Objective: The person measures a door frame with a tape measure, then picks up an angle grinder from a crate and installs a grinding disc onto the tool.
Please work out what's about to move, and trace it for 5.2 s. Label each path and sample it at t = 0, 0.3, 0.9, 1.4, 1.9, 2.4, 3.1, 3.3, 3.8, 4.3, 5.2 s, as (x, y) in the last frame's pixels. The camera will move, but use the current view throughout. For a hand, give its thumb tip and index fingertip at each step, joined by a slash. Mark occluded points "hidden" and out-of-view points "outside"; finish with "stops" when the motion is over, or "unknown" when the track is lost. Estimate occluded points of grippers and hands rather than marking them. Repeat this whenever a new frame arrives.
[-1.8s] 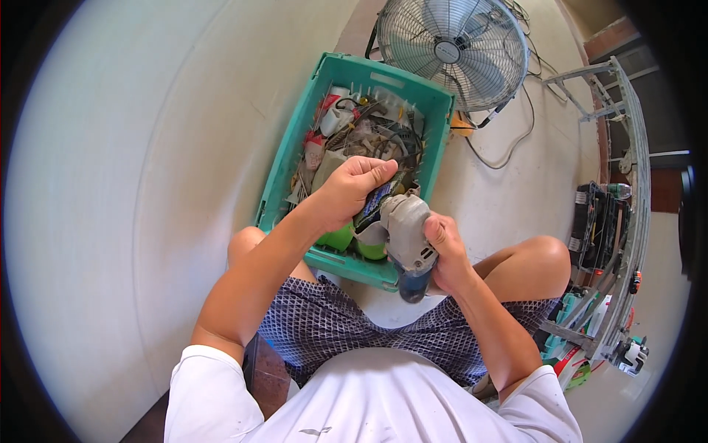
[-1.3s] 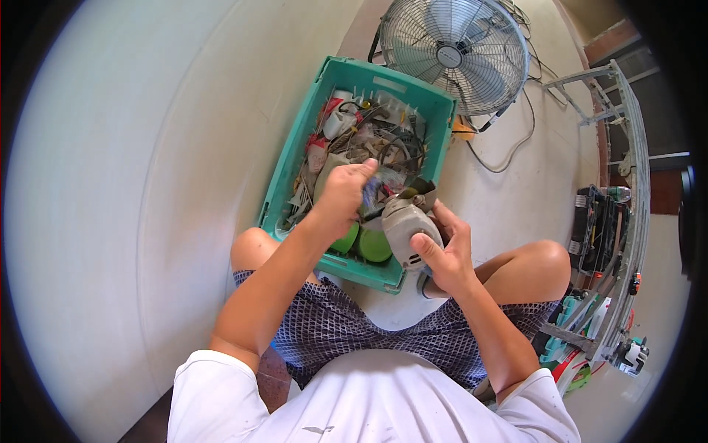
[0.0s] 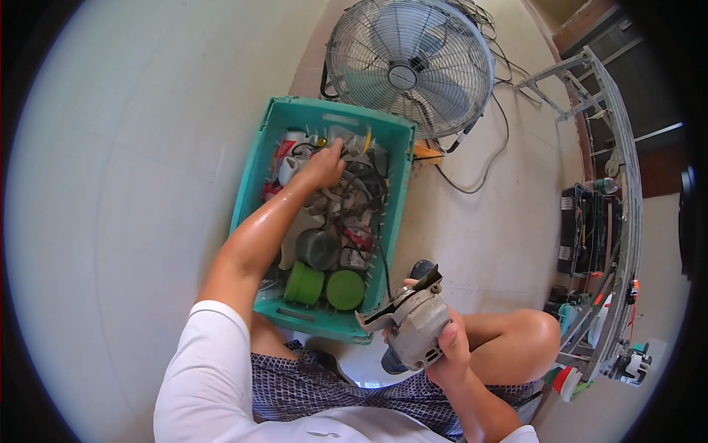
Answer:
blue and grey angle grinder: (416, 327) (403, 327) (398, 320) (393, 334) (393, 338) (389, 335) (399, 348) (401, 355) (396, 349) (381, 356) (384, 346)
metal hammer: (342, 155) (335, 128) (283, 221) (315, 276) (312, 287) (322, 276) (276, 189) (302, 176) hidden hidden hidden
broken green cutting disc: hidden hidden hidden hidden hidden hidden hidden hidden (352, 338) (336, 343) (343, 326)
left hand: (345, 162)/(343, 150) (343, 134)/(342, 126) (282, 228)/(298, 259) (292, 303)/(288, 299) (281, 309)/(276, 299) (298, 299)/(298, 286) (269, 214)/(266, 220) (297, 190)/(290, 189) (352, 331)/(377, 325) (345, 309)/(348, 335) (350, 285)/(350, 327)
right hand: (458, 331)/(408, 287) (444, 332)/(394, 288) (444, 306)/(378, 287) (435, 315)/(365, 302) (428, 327)/(364, 300) (426, 325)/(362, 309) (438, 358)/(375, 302) (451, 368)/(375, 303) (432, 366)/(372, 303) (410, 372)/(357, 299) (421, 359)/(359, 295)

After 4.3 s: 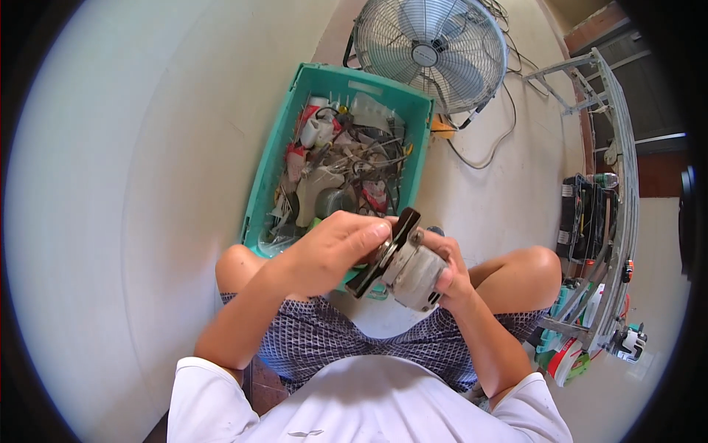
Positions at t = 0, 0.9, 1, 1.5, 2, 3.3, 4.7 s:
blue and grey angle grinder: (414, 275) (417, 264) (415, 265) (418, 264) (418, 268) (427, 269) (402, 204)
broken green cutting disc: (374, 260) (380, 244) (378, 244) (381, 248) (380, 251) (465, 200) (261, 179)
left hand: (388, 222)/(385, 254) (391, 203)/(385, 248) (395, 204)/(386, 242) (405, 195)/(391, 229) (409, 195)/(394, 227) (469, 172)/(459, 161) (261, 171)/(255, 171)
right hand: (446, 278)/(387, 230) (455, 265)/(390, 225) (455, 266)/(390, 226) (460, 265)/(390, 224) (460, 261)/(395, 230) (464, 212)/(401, 194) (401, 161)/(396, 165)

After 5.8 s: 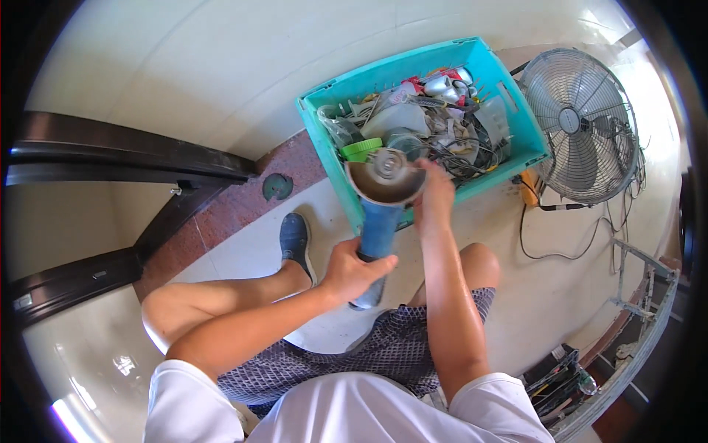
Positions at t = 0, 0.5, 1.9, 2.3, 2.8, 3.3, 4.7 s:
blue and grey angle grinder: (378, 227) (313, 218) (329, 214) (307, 222) stops
clear plastic disc tub with blue-yellow label: (405, 144) (406, 147) (401, 129) (389, 143) (411, 202) (409, 187) (412, 204)
left hand: (397, 259)/(385, 261) (335, 223)/(332, 234) (307, 191)/(293, 187) (340, 140)/(352, 112) (361, 154)/(412, 158) (349, 163)/(391, 148) (362, 168)/(411, 167)
right hand: (433, 163)/(425, 159) (399, 153)/(415, 136) (399, 151)/(412, 103) (370, 162)/(396, 96) (413, 251)/(350, 182) (401, 235)/(370, 139) (408, 252)/(418, 228)

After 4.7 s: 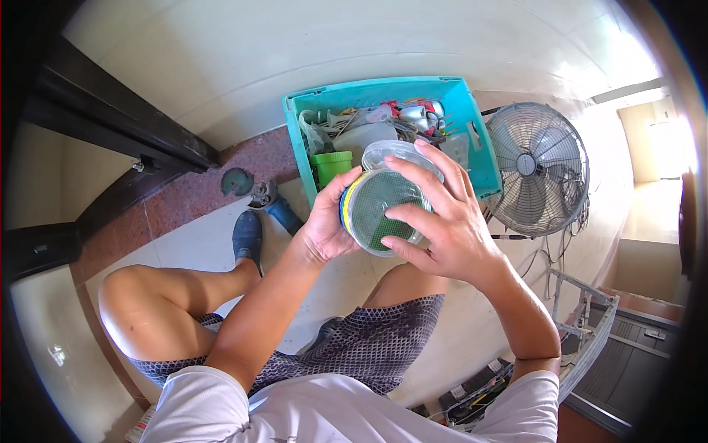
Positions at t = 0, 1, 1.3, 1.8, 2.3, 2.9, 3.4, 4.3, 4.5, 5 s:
clear plastic disc tub with blue-yellow label: (382, 209) (387, 209) (391, 207) (397, 206) (390, 194) (382, 210) (400, 215) (415, 211) (395, 192) (363, 131)
whole green cutting disc with blue-yellow label: (385, 213) (395, 214) (402, 211) (405, 211) (405, 200) (450, 136) (413, 145) (438, 173) (437, 153) (406, 179)
left hand: (354, 166)/(395, 172) (364, 169)/(400, 178) (366, 171)/(402, 181) (367, 173)/(403, 180) (355, 165)/(396, 171) (364, 174)/(414, 189) (372, 180)/(417, 195) (406, 196)/(405, 183) (374, 167)/(394, 169) (359, 114)/(349, 114)
right hand: (395, 240)/(406, 220) (402, 257)/(414, 210) (409, 246)/(417, 205) (418, 235)/(423, 203) (415, 232)/(421, 223) (480, 150)/(460, 143) (438, 238)/(418, 153) (420, 206)/(445, 178) (435, 177)/(447, 158) (412, 190)/(428, 171)

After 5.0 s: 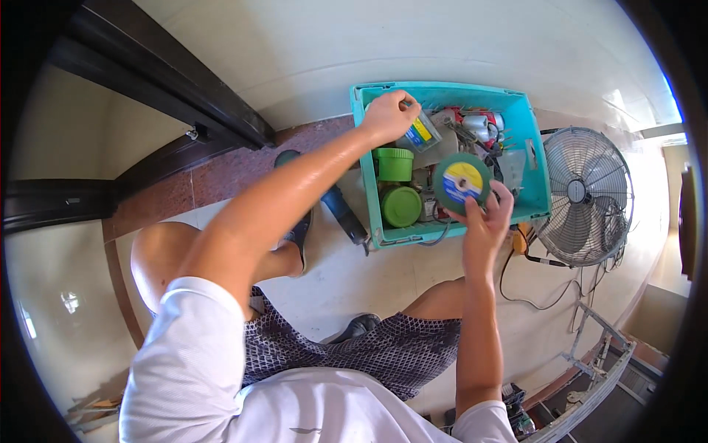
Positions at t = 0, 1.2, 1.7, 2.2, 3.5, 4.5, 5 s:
clear plastic disc tub with blue-yellow label: (418, 130) (394, 126) stops
whole green cutting disc with blue-yellow label: (461, 184) (272, 178) (302, 182) stops
small metal lock nut: hidden hidden (327, 187) (309, 184) (304, 181) stops
left hand: (418, 112)/(406, 110) (261, 179)/(263, 174) (291, 178)/(288, 175) (296, 179)/(294, 181) stops
right hand: (466, 196)/(483, 178) (315, 179)/(318, 177) (314, 187)/(327, 185) (306, 191)/(313, 179) (306, 187)/(310, 175) (302, 186)/(307, 174) (309, 185)/(311, 175)

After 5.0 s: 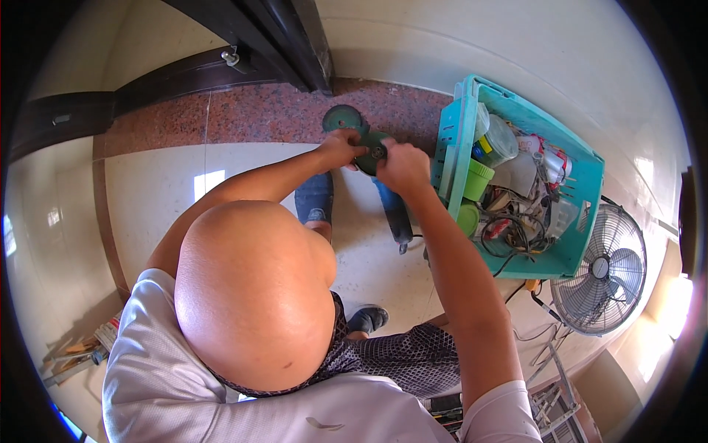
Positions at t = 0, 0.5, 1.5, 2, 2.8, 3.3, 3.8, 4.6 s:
blue and grey angle grinder: (392, 204) (392, 204) (392, 204) (392, 204) (391, 194) (390, 188) (561, 365) (499, 432)
whole green cutting disc with blue-yellow label: (373, 153) (374, 153) (373, 151) (372, 151) (373, 152) (373, 145) (463, 239) (412, 361)
small metal lock nut: (377, 152) (379, 152) (379, 155) (379, 155) (378, 154) (372, 144) (441, 224) hidden
left hand: (368, 152)/(361, 150) (368, 149)/(361, 149) (367, 149)/(360, 148) (367, 150)/(361, 148) (368, 147)/(362, 145) (360, 152)/(364, 138) (522, 222)/(514, 190) (474, 357)/(424, 346)
right hand: (385, 163)/(389, 151) (386, 164)/(390, 155) (377, 157)/(382, 149) (378, 158)/(381, 149) (380, 159)/(391, 148) (365, 194)/(391, 180) (540, 230)/(440, 199) (429, 383)/(437, 300)

